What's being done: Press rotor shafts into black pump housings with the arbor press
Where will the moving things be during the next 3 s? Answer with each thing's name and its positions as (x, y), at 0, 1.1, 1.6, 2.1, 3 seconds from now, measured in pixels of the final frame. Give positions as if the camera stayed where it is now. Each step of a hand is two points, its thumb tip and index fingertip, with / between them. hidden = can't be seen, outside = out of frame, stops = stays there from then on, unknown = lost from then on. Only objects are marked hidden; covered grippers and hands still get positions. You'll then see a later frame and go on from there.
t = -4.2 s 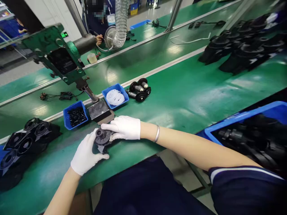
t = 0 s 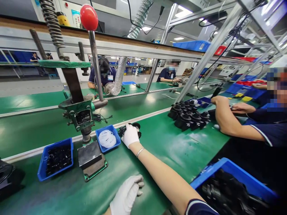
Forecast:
rotor shaft with black impeller: (127, 129) (117, 172) (110, 179) (109, 174) (104, 195)
left hand: (135, 185)/(141, 178) (115, 178)/(116, 178) (108, 184)/(107, 181) (106, 177)/(105, 179) (102, 200)/(100, 199)

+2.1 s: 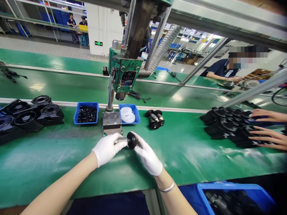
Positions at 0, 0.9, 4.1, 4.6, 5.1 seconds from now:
rotor shaft with black impeller: (128, 140) (123, 152) hidden hidden (116, 138)
left hand: (126, 141)/(123, 143) (121, 154)/(118, 153) unknown
right hand: (134, 146)/(131, 132) (131, 160)/(129, 150) unknown

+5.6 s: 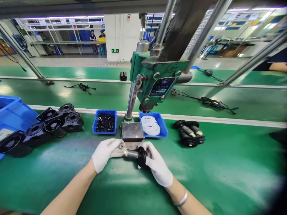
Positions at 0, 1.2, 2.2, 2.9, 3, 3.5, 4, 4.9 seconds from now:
rotor shaft with black impeller: (136, 156) (139, 155) (141, 157) (142, 153) (141, 152) (142, 153) (144, 155) (152, 160)
black pump housing: (73, 122) (73, 122) (73, 122) (71, 120) (71, 120) (84, 146) (90, 154) (104, 164)
left hand: (123, 140)/(124, 142) (124, 153)/(126, 140) (130, 153)/(125, 136) (90, 128)/(88, 120) (81, 125)/(74, 119) (73, 141)/(67, 130) (93, 161)/(91, 139) (106, 166)/(106, 164)
right hand: (141, 158)/(145, 153) (148, 167)/(148, 160) (147, 163)/(152, 160) (146, 156)/(151, 153) (146, 155)/(149, 151) (147, 155)/(149, 151) (151, 157)/(152, 152) (162, 170)/(162, 157)

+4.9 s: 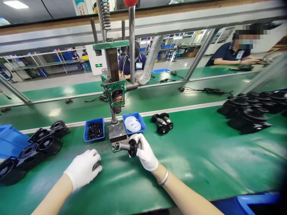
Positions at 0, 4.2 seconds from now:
rotor shaft with black impeller: (128, 147) (139, 159)
black pump housing: (96, 164) (140, 162)
left hand: (98, 165)/(98, 164) (141, 173)/(129, 147)
right hand: (133, 150)/(136, 144) (134, 178)/(135, 148)

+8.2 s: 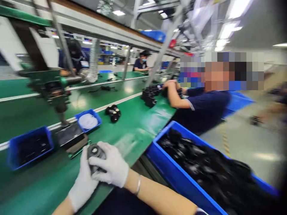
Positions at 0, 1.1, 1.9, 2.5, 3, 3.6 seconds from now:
rotor shaft with black impeller: (95, 151) (107, 138) (97, 151) (97, 151) (99, 150) (97, 148)
black pump housing: (96, 159) (106, 145) (95, 155) (95, 154) (98, 153) (95, 151)
left hand: (102, 165)/(90, 146) (91, 167)/(84, 145) (101, 161)/(87, 143) (102, 161)/(87, 140) stops
right hand: (90, 180)/(89, 161) (107, 154)/(101, 145) (103, 156)/(101, 137) (104, 144)/(100, 135) (115, 134)/(111, 141) (104, 139)/(100, 136)

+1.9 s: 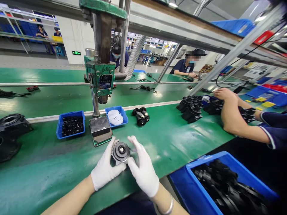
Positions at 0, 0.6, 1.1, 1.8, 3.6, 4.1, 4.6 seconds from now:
black pump housing: (121, 154) (121, 153) (123, 153) (122, 150) (128, 150) stops
right hand: (129, 158)/(130, 139) (132, 147)/(129, 136) (146, 142)/(139, 147) (134, 142)/(129, 137) (119, 108)/(121, 110) (122, 105)/(121, 107) (123, 104)/(122, 105)

